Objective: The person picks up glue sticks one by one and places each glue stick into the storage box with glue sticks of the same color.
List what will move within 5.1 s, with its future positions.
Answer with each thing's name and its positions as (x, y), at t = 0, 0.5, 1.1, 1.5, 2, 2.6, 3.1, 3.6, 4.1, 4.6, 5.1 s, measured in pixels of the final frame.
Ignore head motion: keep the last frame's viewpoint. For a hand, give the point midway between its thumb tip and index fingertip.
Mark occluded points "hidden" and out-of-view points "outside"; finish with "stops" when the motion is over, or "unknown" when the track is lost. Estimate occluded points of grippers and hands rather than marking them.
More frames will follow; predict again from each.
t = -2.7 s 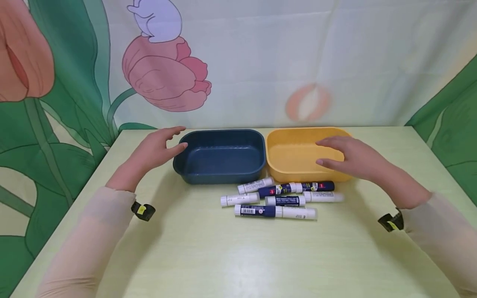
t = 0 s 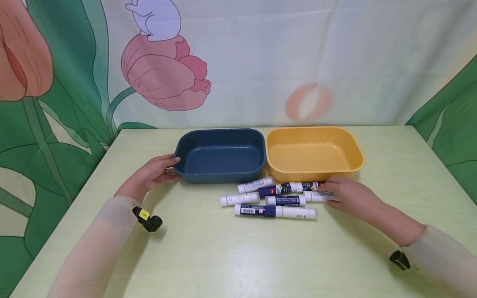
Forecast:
white glue stick: (321, 196) (321, 196) (321, 195) (324, 186) (322, 158) (308, 142) (294, 136) (284, 144) (278, 155) (275, 156) (274, 158)
right hand: (308, 193) (305, 193) (310, 193) (311, 186) (309, 160) (293, 144) (279, 138) (271, 145) (266, 153) (264, 156) (263, 161)

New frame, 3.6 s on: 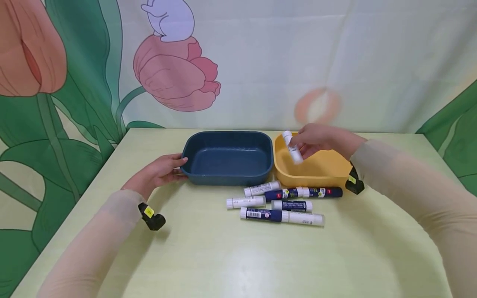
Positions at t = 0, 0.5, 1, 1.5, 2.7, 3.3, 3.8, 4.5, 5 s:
white glue stick: (293, 147) (286, 158) (283, 159) stops
right hand: (279, 148) (274, 157) (272, 159) (270, 164) (283, 149) (299, 165) (299, 195) (292, 213) (292, 213)

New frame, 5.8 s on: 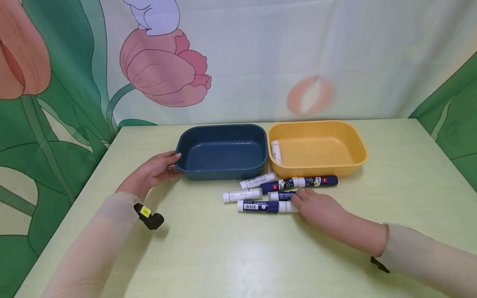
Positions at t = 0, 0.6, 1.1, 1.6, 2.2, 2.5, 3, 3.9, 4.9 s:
white glue stick: (293, 207) (300, 195) (305, 170) (306, 134) (298, 112) (293, 117) (289, 137) (286, 152) (285, 151)
right hand: (288, 201) (295, 192) (295, 171) (294, 139) (284, 119) (280, 122) (276, 139) (273, 153) (282, 133)

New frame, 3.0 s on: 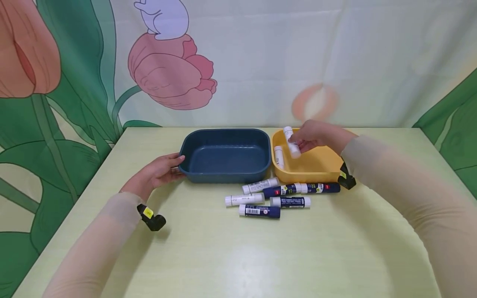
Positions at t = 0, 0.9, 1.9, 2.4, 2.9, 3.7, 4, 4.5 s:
white glue stick: (292, 142) (289, 158) stops
right hand: (279, 144) (276, 158) (286, 138) (297, 133) (308, 164) (307, 192) (306, 188) (305, 184)

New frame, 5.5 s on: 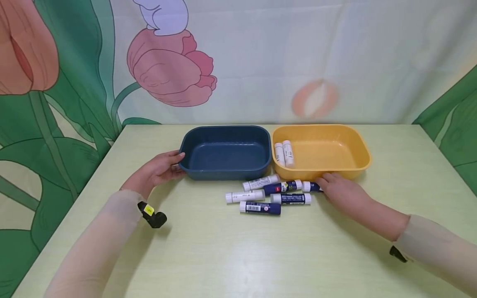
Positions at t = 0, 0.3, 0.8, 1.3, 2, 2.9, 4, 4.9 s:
navy glue stick: (317, 187) (319, 184) (312, 156) (290, 135) (254, 114) (237, 148) (231, 156) (231, 156)
right hand: (306, 181) (309, 181) (300, 160) (278, 139) (244, 118) (230, 148) (235, 138) (276, 164)

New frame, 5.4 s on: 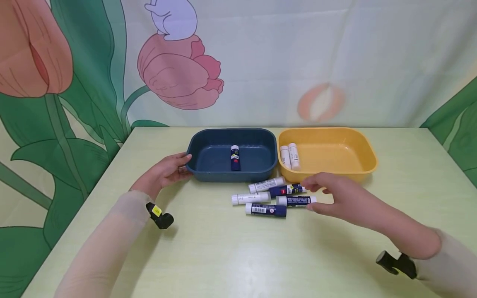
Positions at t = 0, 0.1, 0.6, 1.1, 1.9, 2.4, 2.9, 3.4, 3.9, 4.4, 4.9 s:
navy glue stick with white ends: (296, 201) (296, 201) (296, 201) (295, 201) (295, 200) (297, 183) (285, 142) (265, 132) (253, 146) (249, 157) (236, 159)
right hand: (291, 193) (290, 197) (284, 197) (282, 196) (284, 195) (283, 183) (271, 144) (253, 133) (246, 148) (242, 154) (233, 154)

